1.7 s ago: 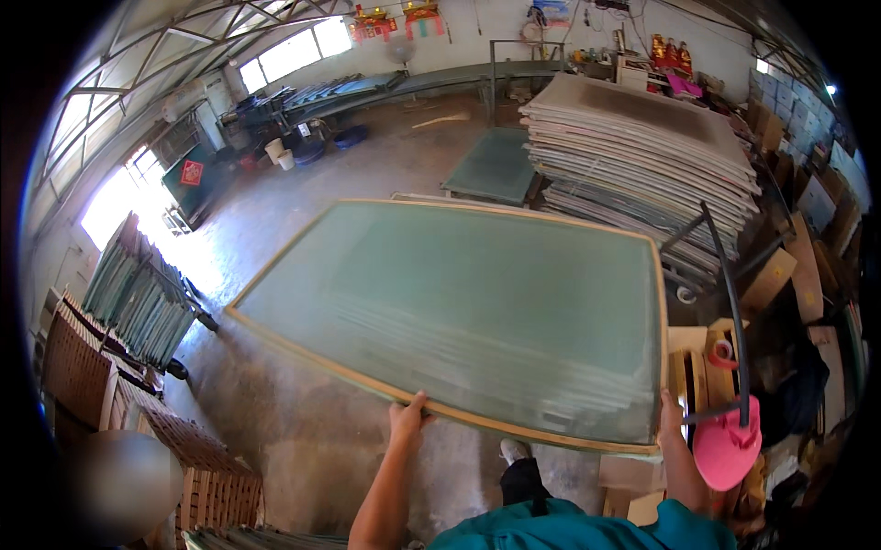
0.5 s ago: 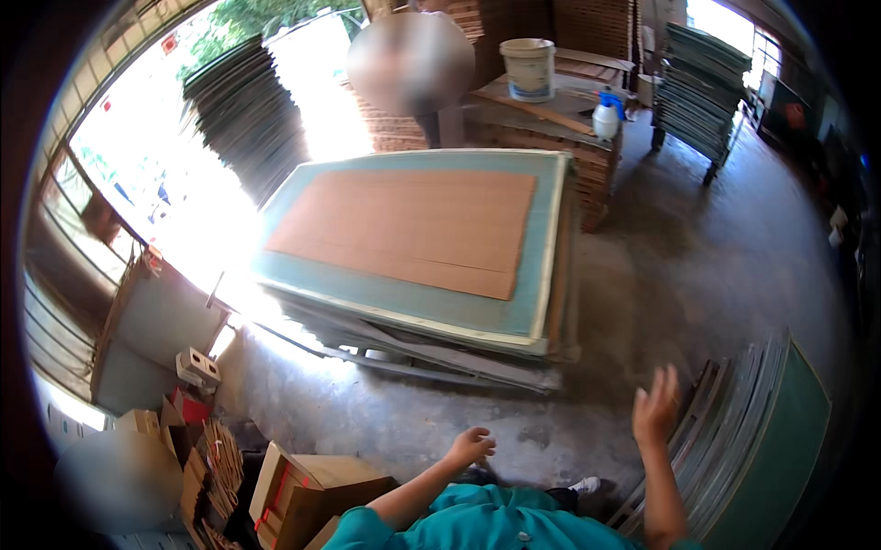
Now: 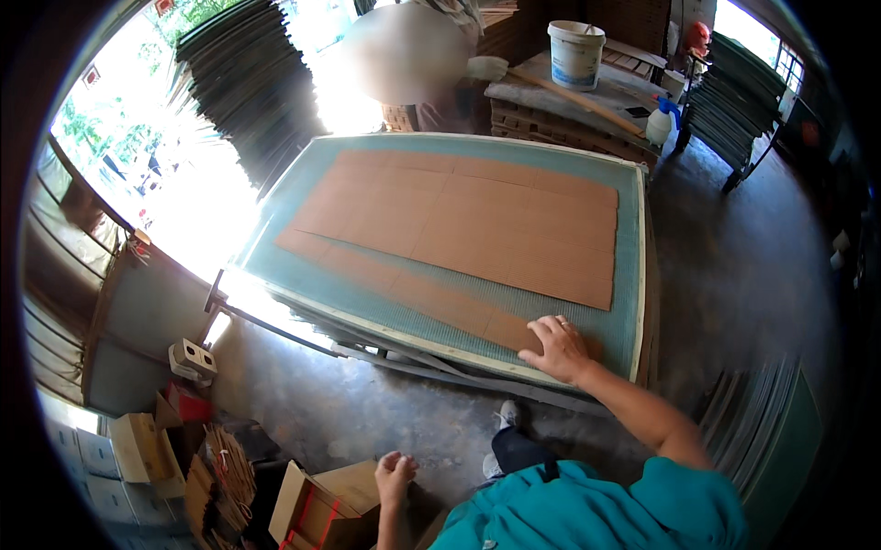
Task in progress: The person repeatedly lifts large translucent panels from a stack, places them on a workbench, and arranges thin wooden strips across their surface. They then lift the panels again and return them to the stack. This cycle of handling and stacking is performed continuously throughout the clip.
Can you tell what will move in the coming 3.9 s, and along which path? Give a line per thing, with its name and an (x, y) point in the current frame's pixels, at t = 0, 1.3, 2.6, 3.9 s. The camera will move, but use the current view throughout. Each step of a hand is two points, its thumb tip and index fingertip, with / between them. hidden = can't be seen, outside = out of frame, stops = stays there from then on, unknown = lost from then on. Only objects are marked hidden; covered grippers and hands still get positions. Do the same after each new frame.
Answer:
bunch of thin brown strips: (447, 241) (419, 267) (477, 192) (477, 192)
left hand: (404, 456)/(400, 450) (366, 271)/(377, 257) (387, 297)/(380, 278) (410, 323)/(406, 336)
right hand: (527, 350)/(534, 319) (540, 338)/(542, 318) (640, 361)/(658, 355) (630, 349)/(645, 358)

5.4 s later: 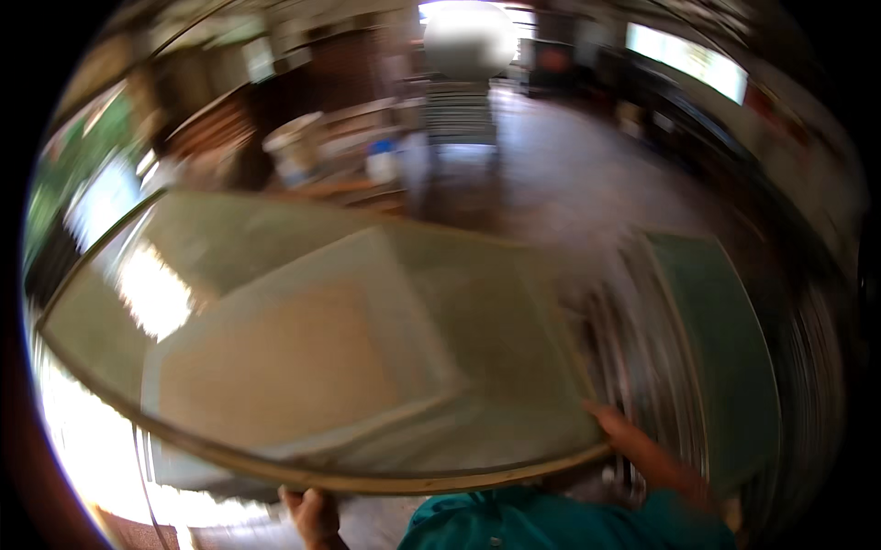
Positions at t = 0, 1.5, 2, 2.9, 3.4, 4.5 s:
green mesh panel with pale frame: (328, 337) (778, 376) (648, 321) stops
bunch of thin brown strips: (275, 364) (275, 364) (275, 364) (272, 377) (292, 389) (297, 397)
left hand: (314, 493)/(302, 459) (692, 359)/(686, 362) (611, 418)/(603, 416) (299, 536)/(297, 534) (233, 410)/(238, 380) (228, 415)/(229, 395)
right hand: (585, 403)/(576, 412) (724, 495)/(711, 512) (686, 423)/(688, 421) (354, 427)/(336, 401) (357, 387)/(336, 360) (357, 363)/(346, 348)

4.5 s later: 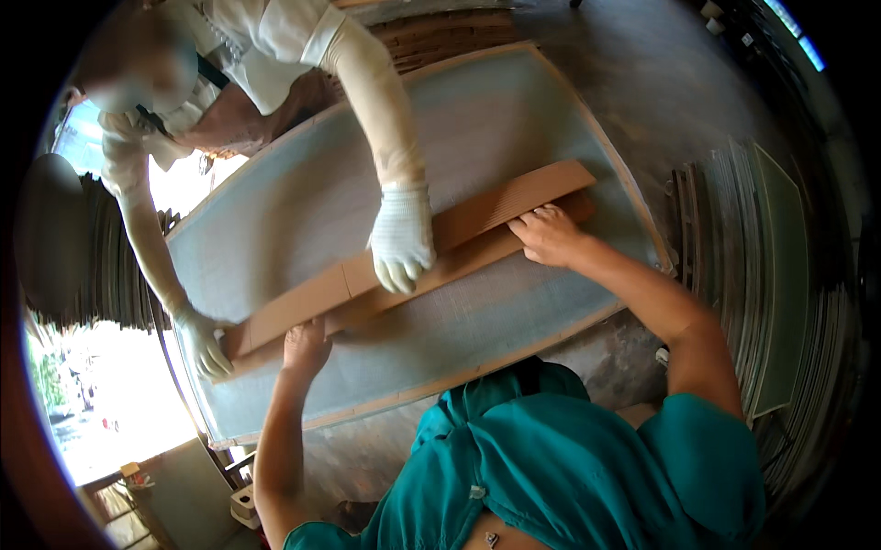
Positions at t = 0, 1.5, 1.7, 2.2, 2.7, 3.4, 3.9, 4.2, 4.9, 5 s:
gray mesh panel with brown frame: (413, 254) (441, 240) (407, 242) (396, 265) (545, 340) (785, 213) (819, 226) (826, 277) (806, 310) (796, 303)
bunch of thin brown strips: (406, 282) (362, 191) (362, 191) (362, 191) hidden hidden hidden hidden hidden hidden
left hand: (328, 343)/(323, 313) (354, 392)/(371, 399) (355, 396)/(370, 399) (356, 396)/(368, 401) (436, 492)/(436, 482) (863, 273)/(851, 273) (863, 241)/(857, 212) (809, 209)/(797, 199) (762, 254)/(759, 259) (745, 265)/(741, 263)
right hand: (532, 244)/(516, 224) (625, 193)/(626, 196) (615, 192)/(620, 201) (614, 178)/(617, 184) (707, 251)/(700, 262) (714, 326)/(705, 327) (790, 289)/(780, 291) (787, 375)/(780, 372) (753, 426)/(746, 432) (757, 420)/(753, 426)

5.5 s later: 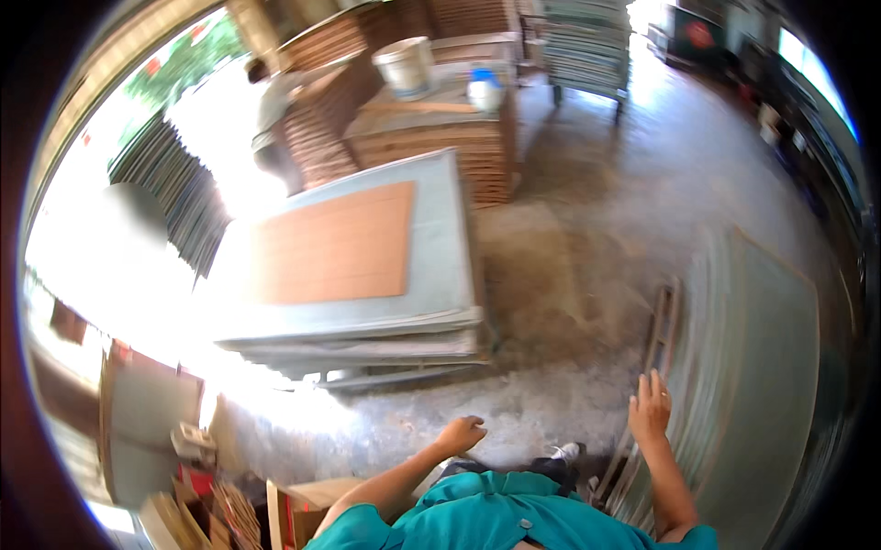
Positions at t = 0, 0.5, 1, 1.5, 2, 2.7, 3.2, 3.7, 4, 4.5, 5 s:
bunch of thin brown strips: (333, 247) (249, 252) (262, 218) (260, 213) (249, 214) (263, 198) (271, 192) (265, 226) (265, 230) (265, 237) (270, 230)
left hand: (485, 432)/(481, 423) (347, 448)/(349, 446) (280, 349)/(279, 346) (278, 290)/(279, 260) (269, 292)/(275, 273) (266, 265)/(276, 248) (271, 247)/(276, 230) (246, 313)/(257, 287) (245, 308)/(249, 282) (221, 313)/(216, 310) (223, 305)/(224, 306)
right hand: (633, 402)/(643, 382) (364, 300)/(365, 273) (370, 305)/(364, 279) (376, 294)/(367, 264) (352, 270)/(361, 248) (370, 252)/(366, 230) (377, 225)/(370, 212) (372, 301)/(358, 276) (368, 303)/(360, 268) (422, 260)/(440, 270) (363, 286)/(361, 254)

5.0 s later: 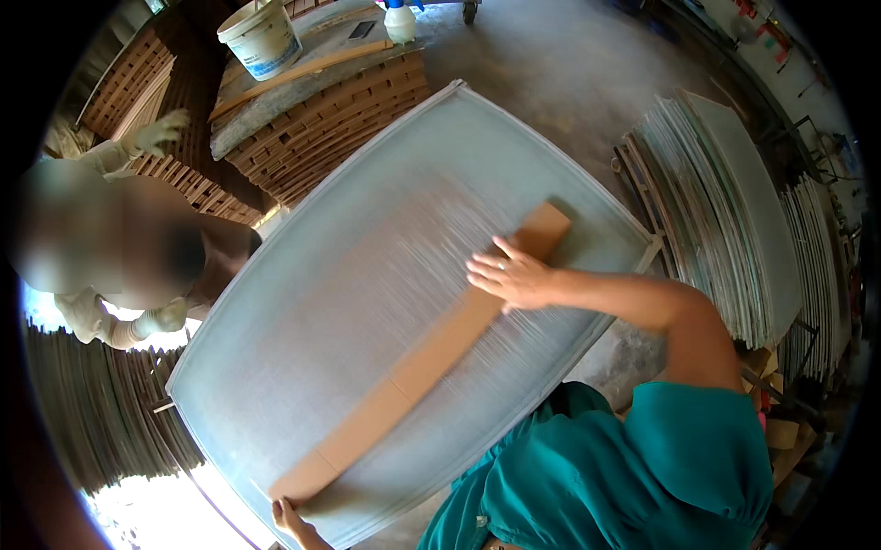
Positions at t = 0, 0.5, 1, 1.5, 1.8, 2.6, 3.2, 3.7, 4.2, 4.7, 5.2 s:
gray mesh panel with whitish frame: (399, 316) (399, 316) (460, 284) (465, 308) (579, 320) (801, 197) (780, 206) (734, 144) stops
bunch of thin brown strips: (424, 360) (356, 223) (356, 223) (356, 223) hidden hidden hidden hidden hidden hidden hidden
bunch of thin brown strips: hidden hidden hidden hidden hidden hidden hidden (558, 281) (394, 387) (367, 377) (409, 372)
left hand: (282, 494)/(278, 492) (249, 436)/(243, 442) (420, 486)/(422, 489) (417, 489)/(420, 478) (471, 528)/(456, 507) (732, 189)/(725, 185) (744, 199)/(735, 201) (669, 288)/(652, 273) (445, 463)/(409, 462) (387, 448)/(359, 415) (368, 427)/(353, 401)
right hand: (502, 307)/(468, 273) (483, 198)/(474, 171) (610, 227)/(618, 212) (629, 257)/(628, 263) (691, 264)/(692, 284) (784, 326)/(775, 323) (776, 342)/(768, 345) (733, 216)/(739, 203) (516, 334)/(497, 309) (519, 329)/(483, 303) (501, 293)/(468, 280)

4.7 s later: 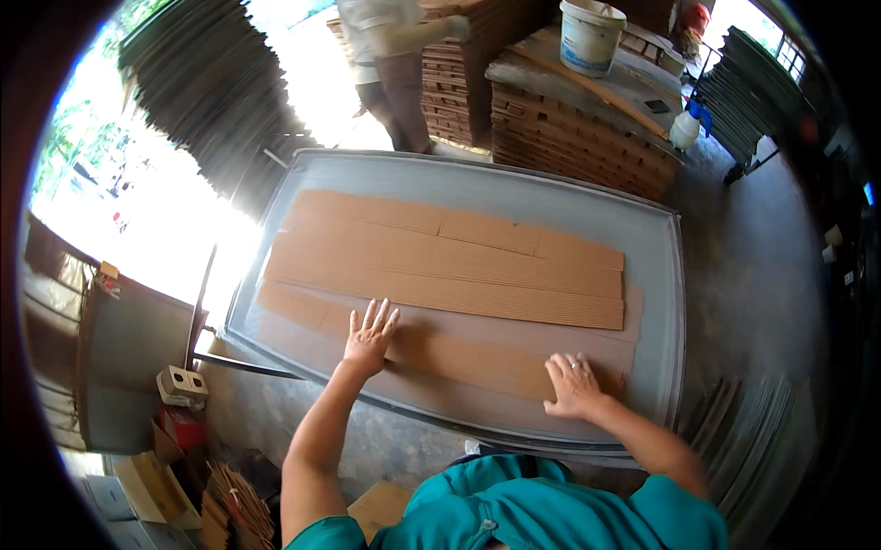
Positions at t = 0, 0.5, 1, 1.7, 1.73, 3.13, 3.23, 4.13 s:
bunch of thin brown strips: (440, 296) (462, 329) (439, 351) (459, 238) (458, 243) (483, 299) (480, 298) (493, 281)
left hand: (380, 350)/(396, 312) (389, 325)/(404, 301) (367, 280)/(389, 248) (373, 231)/(386, 202) (371, 232)/(385, 203) (350, 283)/(369, 239) (350, 281)/(365, 239) (355, 262)/(356, 225)
right hand: (549, 395)/(552, 353) (568, 361)/(562, 328) (560, 318)/(554, 281) (576, 273)/(565, 240) (577, 274)/(566, 241) (638, 295)/(649, 313) (629, 290)/(643, 304) (598, 433)/(606, 422)

